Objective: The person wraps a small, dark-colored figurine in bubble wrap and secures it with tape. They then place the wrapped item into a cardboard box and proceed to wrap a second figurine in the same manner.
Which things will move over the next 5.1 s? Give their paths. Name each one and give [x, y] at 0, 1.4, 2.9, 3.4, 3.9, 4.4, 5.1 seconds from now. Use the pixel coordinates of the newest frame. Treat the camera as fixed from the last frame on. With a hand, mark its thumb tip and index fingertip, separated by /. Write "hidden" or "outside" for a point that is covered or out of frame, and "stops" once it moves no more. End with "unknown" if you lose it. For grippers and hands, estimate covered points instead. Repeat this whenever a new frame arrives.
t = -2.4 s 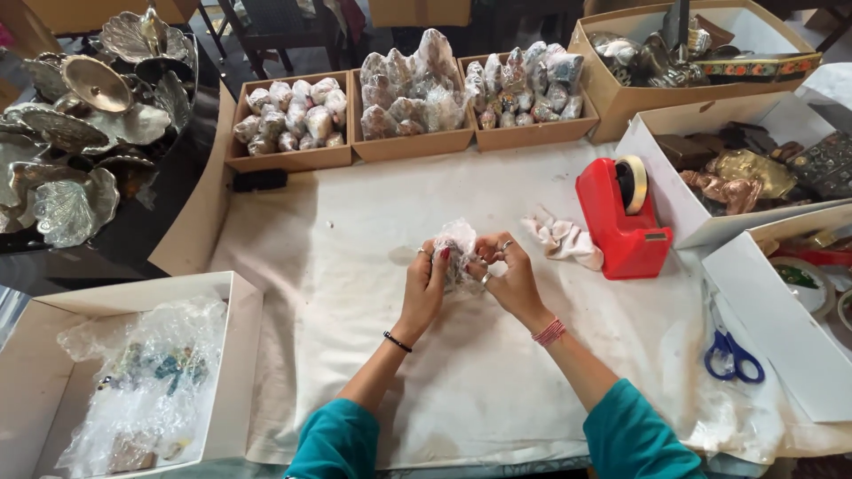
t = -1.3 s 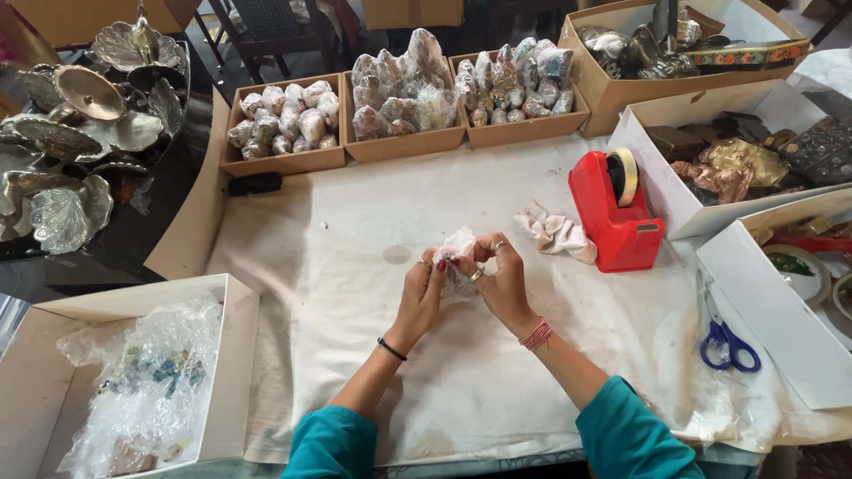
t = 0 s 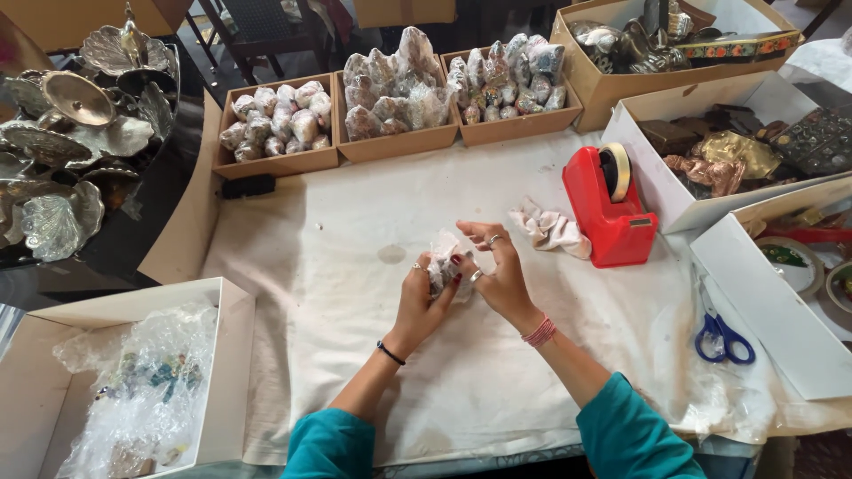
left hand: [454, 276]/[444, 260] [453, 279]/[448, 261] [444, 284]/[443, 251] [439, 266]/[449, 244] [438, 260]/[446, 248] [431, 268]/[439, 231] [421, 249]/[439, 233]
right hand: [458, 256]/[460, 232] [457, 264]/[460, 256] [449, 265]/[451, 254] [453, 263]/[454, 250] [461, 267]/[449, 252] [454, 267]/[450, 251] [447, 270]/[447, 251]

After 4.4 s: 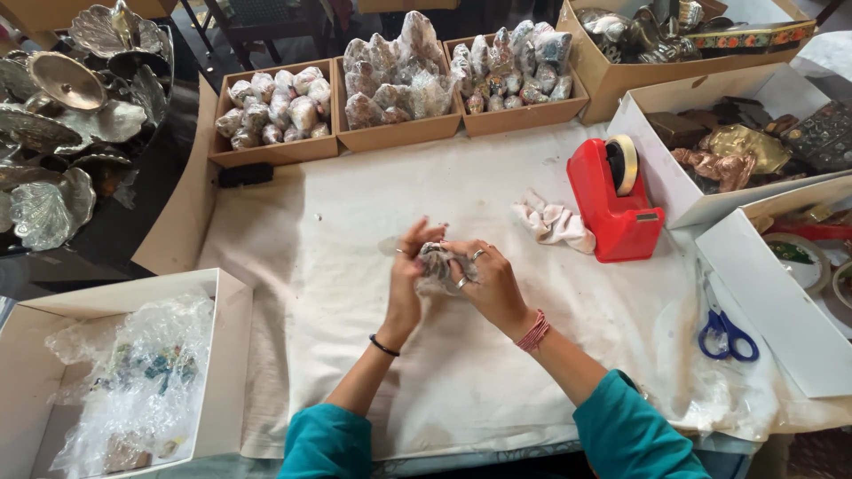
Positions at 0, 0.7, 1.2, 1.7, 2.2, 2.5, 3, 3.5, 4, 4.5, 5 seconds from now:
left hand: [428, 263]/[437, 225] [419, 244]/[437, 227] [441, 258]/[453, 233] [443, 260]/[452, 243] [441, 259]/[448, 243] [431, 249]/[438, 249] [444, 263]/[449, 250] [447, 263]/[443, 251] [422, 251]/[435, 240] [433, 255]/[436, 235] [433, 257]/[436, 238]
right hand: [452, 262]/[448, 246] [446, 265]/[445, 246] [457, 255]/[461, 243] [466, 260]/[460, 239] [460, 258]/[458, 255] [456, 258]/[459, 260] [456, 258]/[459, 258] [460, 259]/[454, 239] stops

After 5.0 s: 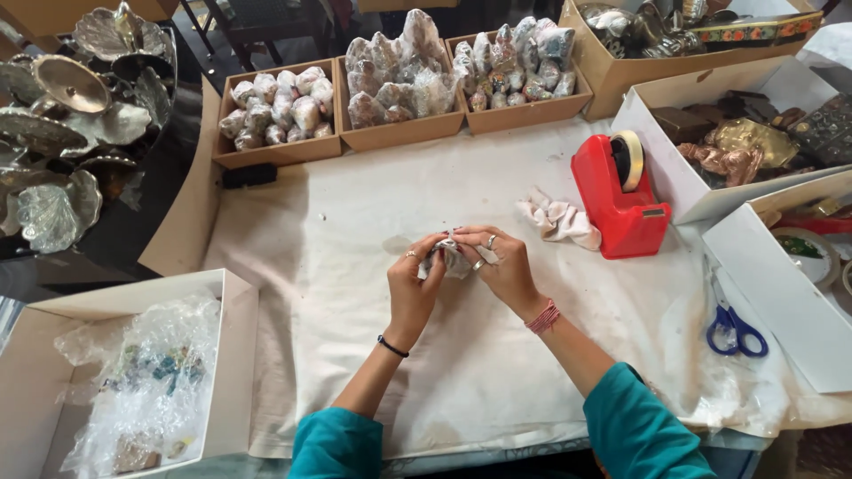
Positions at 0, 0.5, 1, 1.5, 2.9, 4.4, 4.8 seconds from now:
right hand: [462, 247]/[455, 236] [461, 250]/[463, 247] [458, 252]/[462, 243] [453, 252]/[463, 246] [455, 258]/[461, 246] [652, 194]/[648, 193] [656, 215]/[654, 213]

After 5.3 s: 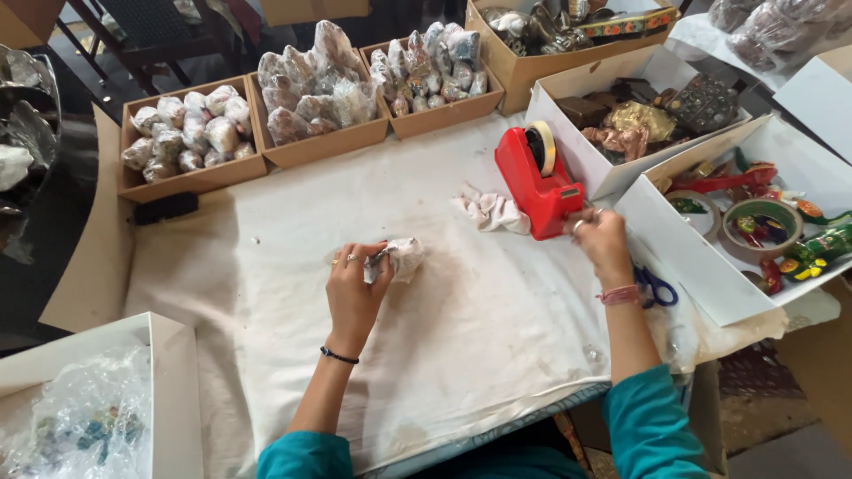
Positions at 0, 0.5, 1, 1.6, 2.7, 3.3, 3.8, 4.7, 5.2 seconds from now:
small dark figurine in bubble wrap: [395, 259] [390, 266] [390, 264] [391, 267] [398, 263] [414, 255] [415, 251] [406, 243] [385, 274]
left hand: [384, 259]/[381, 248] [384, 260]/[379, 246] [384, 258]/[381, 241] [379, 271]/[388, 242] [371, 255]/[388, 237] [369, 281]/[393, 236] [404, 272]/[399, 253] [397, 273]/[387, 248] [391, 306]/[399, 234]
right hand: [574, 222]/[569, 218] [413, 260]/[406, 255] [398, 256]/[396, 248] [399, 255]/[400, 246] [418, 264]/[424, 247] [432, 242]/[432, 231] [454, 221]/[427, 216] [434, 238]/[415, 238] [418, 262]/[400, 264]

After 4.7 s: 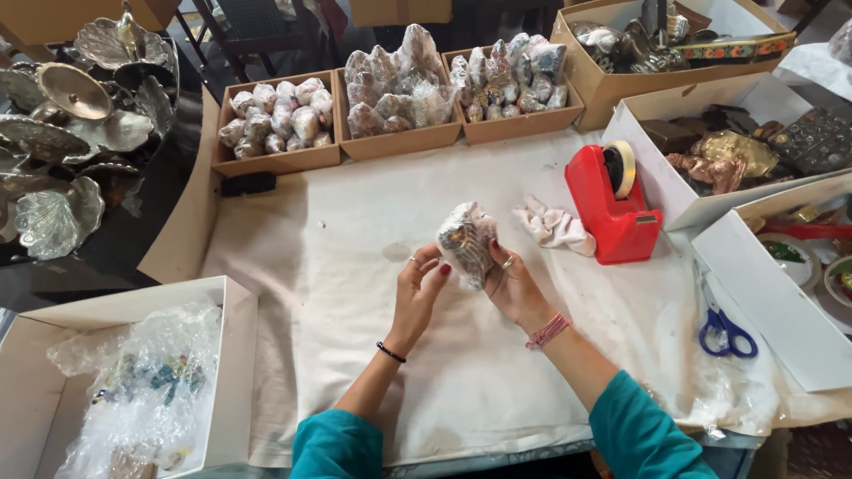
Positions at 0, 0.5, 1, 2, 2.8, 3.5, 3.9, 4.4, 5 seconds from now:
small dark figurine in bubble wrap: [467, 243] [444, 271] [444, 244] [448, 259] [445, 274] [441, 272] [455, 279] [440, 270] [438, 268]
left hand: [455, 272]/[448, 246] [448, 304]/[463, 233] [426, 251]/[421, 236] [449, 282]/[437, 238] [447, 293]/[451, 259] [453, 305]/[429, 227] [445, 301]/[439, 230] [449, 301]/[398, 214] [424, 263]/[430, 253]
right hand: [496, 242]/[476, 239] [477, 264]/[458, 263] [471, 254]/[464, 242] [470, 269]/[481, 262] [459, 284]/[473, 274] [461, 283]/[473, 273] [464, 290]/[462, 246] [473, 285]/[448, 266] [456, 295]/[457, 249]

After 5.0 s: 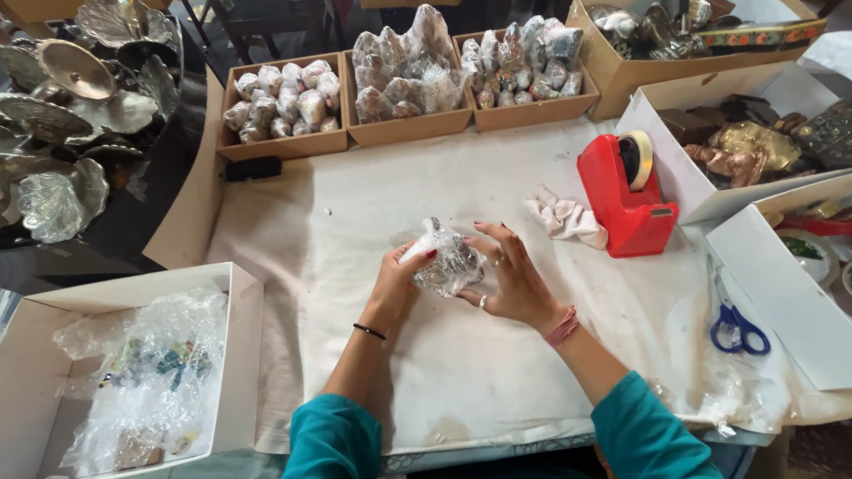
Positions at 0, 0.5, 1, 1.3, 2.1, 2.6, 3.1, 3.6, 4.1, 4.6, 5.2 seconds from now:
left hand: [431, 254]/[437, 244] [437, 253]/[446, 249] [438, 251]/[447, 250] [439, 252]/[447, 249] [443, 256]/[446, 249] [446, 261]/[446, 249] [449, 263]/[447, 249] [454, 269]/[446, 250] [454, 268]/[446, 249] [459, 269]/[453, 248] [459, 270]/[453, 249]
right hand: [463, 288]/[466, 240] [469, 277]/[465, 247] [465, 270]/[466, 250] [472, 262]/[470, 257] [476, 269]/[468, 258] [470, 271]/[461, 262] [471, 279]/[465, 273] [468, 251]/[468, 241] [468, 250]/[471, 247] [478, 256]/[481, 254] [481, 267]/[487, 268]

